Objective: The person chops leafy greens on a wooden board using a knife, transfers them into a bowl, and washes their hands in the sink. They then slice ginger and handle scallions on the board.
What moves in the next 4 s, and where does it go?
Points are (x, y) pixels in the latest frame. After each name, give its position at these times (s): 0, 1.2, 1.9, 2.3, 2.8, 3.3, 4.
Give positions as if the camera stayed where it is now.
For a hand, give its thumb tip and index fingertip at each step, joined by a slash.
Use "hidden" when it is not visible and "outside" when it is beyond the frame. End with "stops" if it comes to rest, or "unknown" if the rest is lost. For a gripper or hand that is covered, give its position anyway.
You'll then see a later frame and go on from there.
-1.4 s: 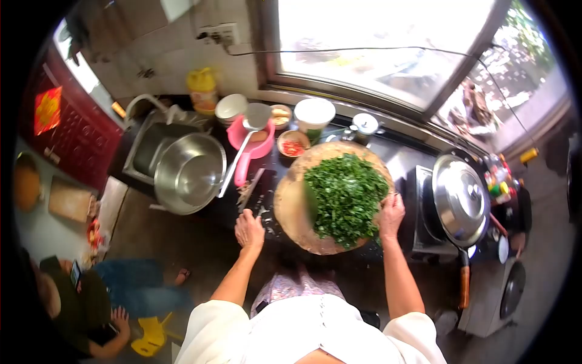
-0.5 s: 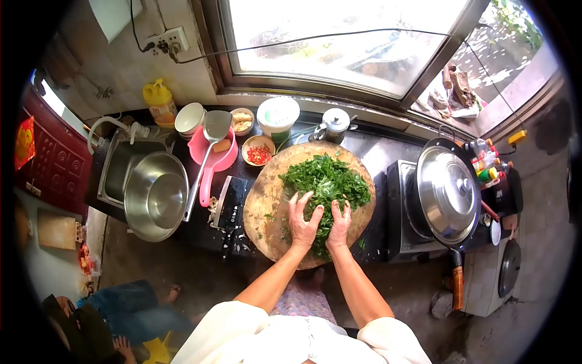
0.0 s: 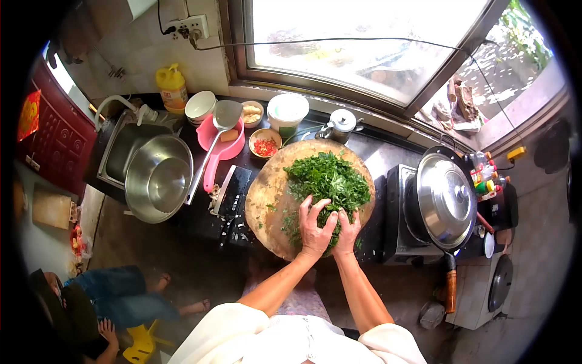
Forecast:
chopped leafy greens: (327, 195) (142, 177) (138, 185) (327, 181) (336, 172) (247, 155) (151, 181)
left hand: (334, 218)/(326, 204) (134, 170)/(144, 168) (173, 157)/(181, 170) (298, 173)/(291, 158) (339, 176)/(338, 170) (250, 154)/(250, 144) (142, 168)/(145, 167)
right hand: (340, 214)/(345, 204) (152, 155)/(160, 152) (216, 158)/(214, 152) (364, 190)/(374, 184) (344, 179)/(341, 173) (261, 153)/(260, 142) (142, 167)/(142, 159)

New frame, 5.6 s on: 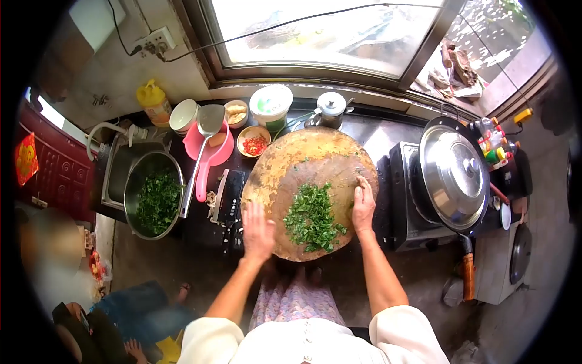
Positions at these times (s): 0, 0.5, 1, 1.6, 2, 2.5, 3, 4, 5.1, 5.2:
chopped leafy greens: (312, 218) (323, 207) (324, 209) (126, 207) (140, 202) (140, 202) (143, 207) (151, 210) (163, 201) (161, 200)
left hand: (276, 221)/(264, 202) (329, 216)/(321, 188) (321, 196)/(323, 190) (129, 186)/(135, 181) (139, 194)/(142, 188) (177, 207)/(180, 199) (138, 203)/(137, 200) (306, 273)/(314, 265) (149, 195)/(148, 177) (150, 204)/(148, 186)
right hand: (353, 189)/(352, 178) (354, 207)/(353, 197) (329, 194)/(324, 187) (132, 178)/(132, 172) (156, 181)/(156, 187) (200, 220)/(200, 226) (145, 208)/(143, 197) (319, 254)/(310, 254) (159, 187)/(162, 181) (154, 187)/(158, 181)

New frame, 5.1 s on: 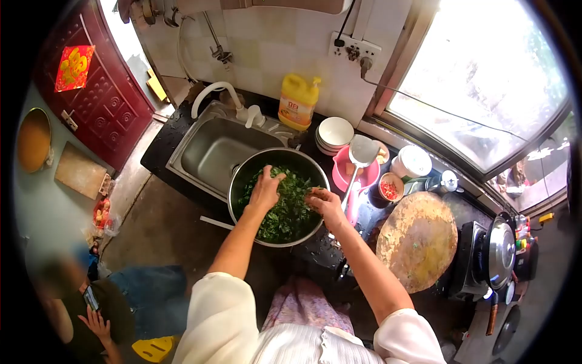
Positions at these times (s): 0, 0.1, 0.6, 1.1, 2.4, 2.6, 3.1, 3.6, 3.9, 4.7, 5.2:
small lidded steel oil pot: (444, 183) (444, 183) (444, 183) (444, 183) (444, 183) (444, 183) (450, 183) (452, 190) (350, 208) (268, 214) (254, 188)
left hand: (277, 197)/(286, 178) (275, 206)/(283, 187) (278, 198)/(277, 193) (304, 198)/(301, 197) (436, 237)/(440, 228) (434, 191)/(432, 184) (444, 180)/(440, 188) (435, 202)/(431, 212) (317, 226)/(315, 237) (249, 202)/(231, 225) (244, 179)/(224, 193)
right hand: (311, 197)/(310, 191) (311, 197)/(310, 190) (281, 194)/(291, 183) (335, 208)/(335, 199) (436, 243)/(439, 233) (430, 249)/(435, 237) (430, 250)/(437, 237) (431, 244)/(433, 238) (405, 233)/(406, 226) (337, 245)/(336, 236) (341, 251)/(343, 247)

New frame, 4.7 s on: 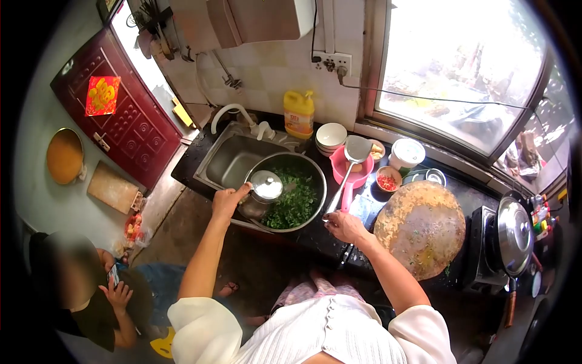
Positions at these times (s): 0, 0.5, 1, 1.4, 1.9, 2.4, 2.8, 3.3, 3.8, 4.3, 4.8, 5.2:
small lidded steel oil pot: (262, 193) (254, 176) (247, 204) (263, 177) (232, 198) (236, 199) (232, 194) (258, 170) (252, 191) (252, 197) (257, 199) (257, 202)
left hand: (247, 184)/(234, 202) (245, 169)/(232, 182) (236, 193)/(221, 208) (251, 171)/(239, 184) (218, 191)/(209, 207) (219, 193)/(208, 210) (216, 191)/(206, 207) (246, 167)/(234, 183) (233, 187)/(223, 203) (232, 193)/(228, 207) (237, 196)/(231, 213) (234, 198)/(231, 213)
right hand: (327, 225)/(328, 219) (332, 231)/(336, 229) (331, 235)/(330, 229) (333, 233)/(332, 228) (322, 235)/(320, 230) (319, 238)/(317, 233) (319, 237)/(317, 231) (327, 235)/(326, 230) (317, 236)/(315, 231) (330, 240)/(328, 235) (342, 244)/(340, 240) (352, 248)/(350, 244)

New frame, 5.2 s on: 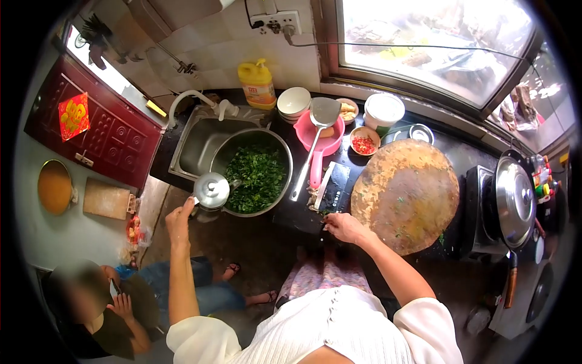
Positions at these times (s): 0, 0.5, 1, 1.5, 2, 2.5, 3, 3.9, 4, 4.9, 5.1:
small lidded steel oil pot: (211, 196) (357, 121) (442, 118) (429, 126) stops
left hand: (189, 197)/(190, 211) (327, 126)/(322, 148) (431, 113)/(423, 123) (421, 127)/(411, 125) (245, 175)/(227, 167) (246, 178)/(239, 167) (254, 179)/(247, 158) (242, 187)/(242, 165) (237, 180)/(238, 159) (240, 186)/(236, 163) (248, 209)/(239, 177)
right hand: (327, 226)/(324, 221) (362, 220)/(359, 214) (411, 225)/(407, 222) (403, 225)/(400, 223) (286, 195)/(282, 186) (254, 170)/(258, 162) (260, 162)/(275, 153) (257, 173)/(262, 165) (261, 169)/(264, 160) (255, 177)/(263, 166) (264, 190)/(272, 181)

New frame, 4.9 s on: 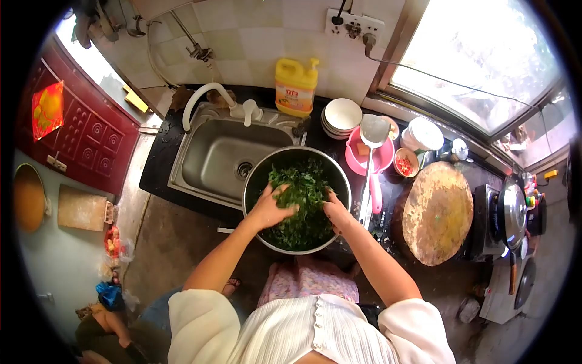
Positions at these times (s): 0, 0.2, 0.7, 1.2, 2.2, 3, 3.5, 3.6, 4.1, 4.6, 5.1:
left hand: (295, 214)/(282, 183) (297, 237)/(280, 198) (295, 202)/(288, 166) (299, 208)/(294, 180) (295, 212)/(288, 184) (290, 202)/(279, 182) (295, 203)/(276, 176) (292, 189)/(272, 171) (299, 195)/(290, 171) (299, 207)/(297, 196) (314, 207)/(314, 201)
right hand: (317, 204)/(318, 189) (315, 214)/(317, 202) (326, 201)/(326, 193) (321, 204)/(318, 200) (312, 203)/(313, 192) (315, 198)/(320, 197) (317, 198)/(323, 186) (318, 188)/(328, 180) (314, 195)/(317, 184) (307, 203)/(304, 193) (327, 186)/(306, 192)

